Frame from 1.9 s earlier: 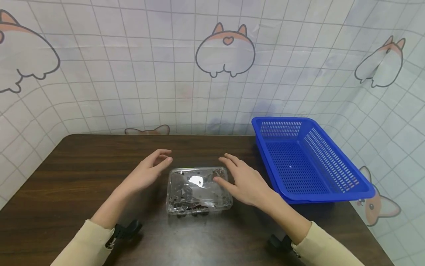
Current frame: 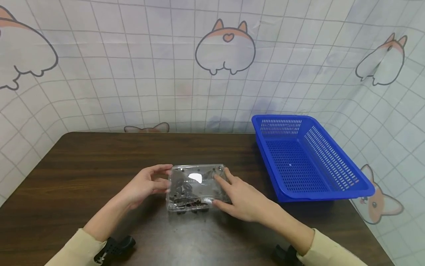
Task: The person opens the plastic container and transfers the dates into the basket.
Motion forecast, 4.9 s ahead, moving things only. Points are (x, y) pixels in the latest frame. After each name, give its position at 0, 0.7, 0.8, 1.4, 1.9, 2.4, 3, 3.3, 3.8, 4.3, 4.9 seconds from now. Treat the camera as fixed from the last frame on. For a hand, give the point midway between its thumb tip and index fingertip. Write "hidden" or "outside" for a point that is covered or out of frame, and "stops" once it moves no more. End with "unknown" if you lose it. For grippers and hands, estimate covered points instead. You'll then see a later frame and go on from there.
clear plastic clamshell container: (197, 188) (197, 187) (198, 187) (200, 185) (199, 185) (200, 184) (201, 184) (201, 183) (200, 180) stops
right hand: (213, 185) (212, 186) (213, 186) (219, 186) (220, 184) (224, 174) (227, 163) (225, 156) (225, 149) stops

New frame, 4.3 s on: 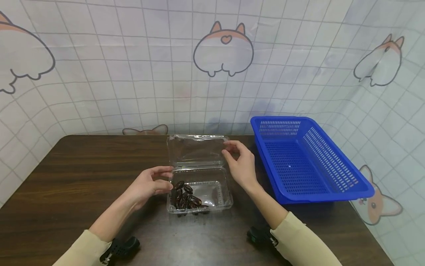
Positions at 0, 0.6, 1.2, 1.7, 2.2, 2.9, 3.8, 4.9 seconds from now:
right hand: (222, 147) (223, 149) (221, 154) (220, 155) (219, 155) (206, 169) (203, 199) (204, 206)

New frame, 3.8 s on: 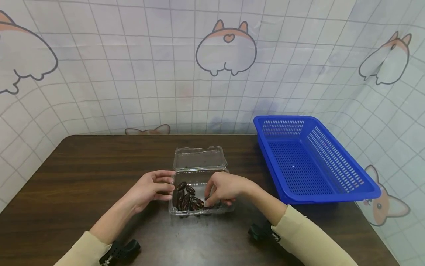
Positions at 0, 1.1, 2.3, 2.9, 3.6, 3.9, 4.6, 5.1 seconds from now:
dark brown date: hidden (203, 206) (201, 194) (205, 185) (223, 175) (229, 171) (250, 157) (262, 153)
right hand: (205, 199) (207, 206) (199, 190) (203, 182) (221, 172) (228, 168) (247, 156) (260, 152)

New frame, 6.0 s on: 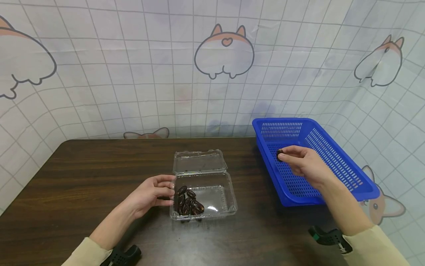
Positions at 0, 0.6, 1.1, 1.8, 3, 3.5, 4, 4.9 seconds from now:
dark brown date: (280, 155) (285, 162) (289, 165) hidden hidden (297, 194) stops
right hand: (275, 155) (281, 161) (285, 163) (286, 164) (237, 174) (212, 185) (201, 191) (197, 197)

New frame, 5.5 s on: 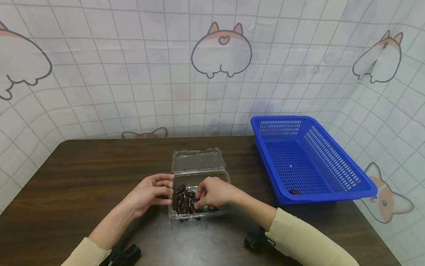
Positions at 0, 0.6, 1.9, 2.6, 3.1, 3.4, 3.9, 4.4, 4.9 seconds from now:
dark brown date: hidden (195, 204) (191, 193) (195, 186) (201, 182) (205, 180) (214, 172) (225, 168) (236, 164)
right hand: (197, 201) (197, 202) (194, 194) (196, 187) (201, 184) (205, 180) (213, 175) (225, 171) (235, 168)

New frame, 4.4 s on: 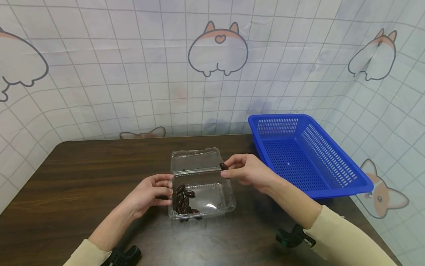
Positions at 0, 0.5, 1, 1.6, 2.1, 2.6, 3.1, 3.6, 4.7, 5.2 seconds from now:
dark brown date: (224, 167) (234, 163) (245, 158) (262, 153) (274, 147) (282, 149) (285, 153) (285, 155) (283, 171) hidden
right hand: (223, 170) (233, 167) (244, 161) (259, 156) (270, 148) (278, 150) (279, 153) (279, 154) (279, 165) (269, 158)

